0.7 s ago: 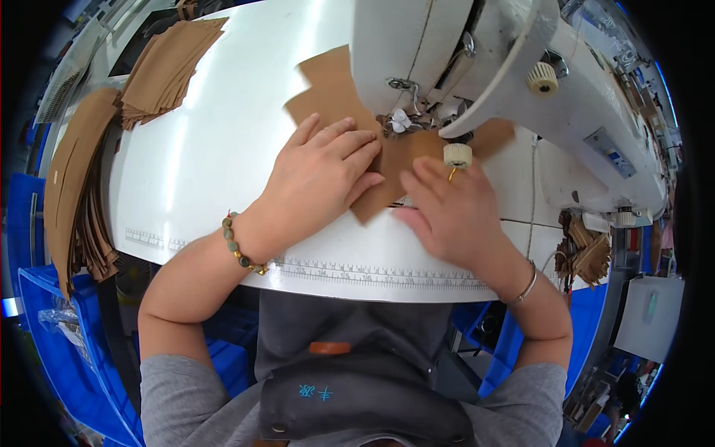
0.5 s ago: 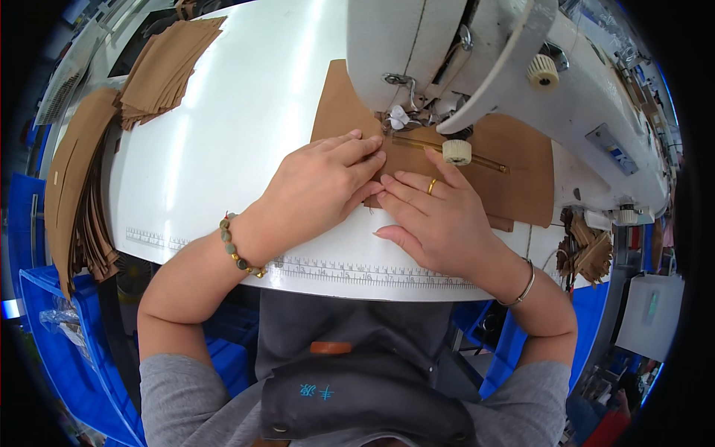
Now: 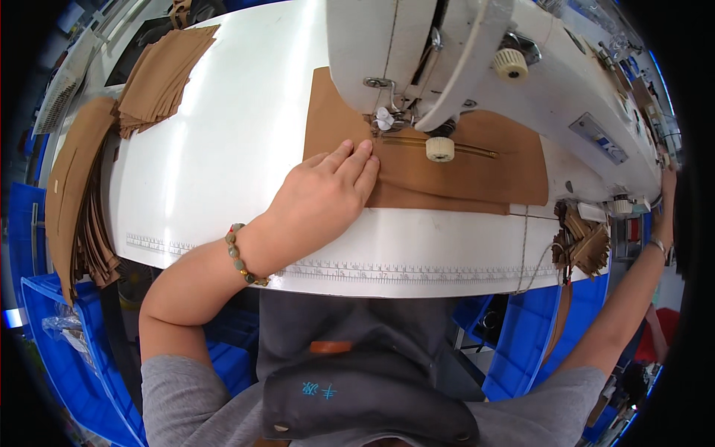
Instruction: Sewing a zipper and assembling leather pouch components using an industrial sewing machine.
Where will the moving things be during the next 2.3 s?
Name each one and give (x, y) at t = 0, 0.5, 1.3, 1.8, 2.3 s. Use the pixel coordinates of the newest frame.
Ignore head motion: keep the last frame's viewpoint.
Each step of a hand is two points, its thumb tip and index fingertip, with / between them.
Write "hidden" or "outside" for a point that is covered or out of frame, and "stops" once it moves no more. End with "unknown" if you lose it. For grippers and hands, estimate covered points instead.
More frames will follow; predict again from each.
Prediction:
brown leather pouch panel with brass zipper: (430, 163) (428, 155) (479, 167) (444, 175) (435, 143)
left hand: (353, 185)/(369, 156) (351, 174)/(369, 151) (396, 173)/(424, 142) (365, 203)/(390, 169) (348, 172)/(385, 151)
right hand: (647, 153)/(643, 148) (653, 180)/(648, 178) (432, 253)/(425, 234) (504, 192)/(497, 180) (428, 195)/(422, 171)

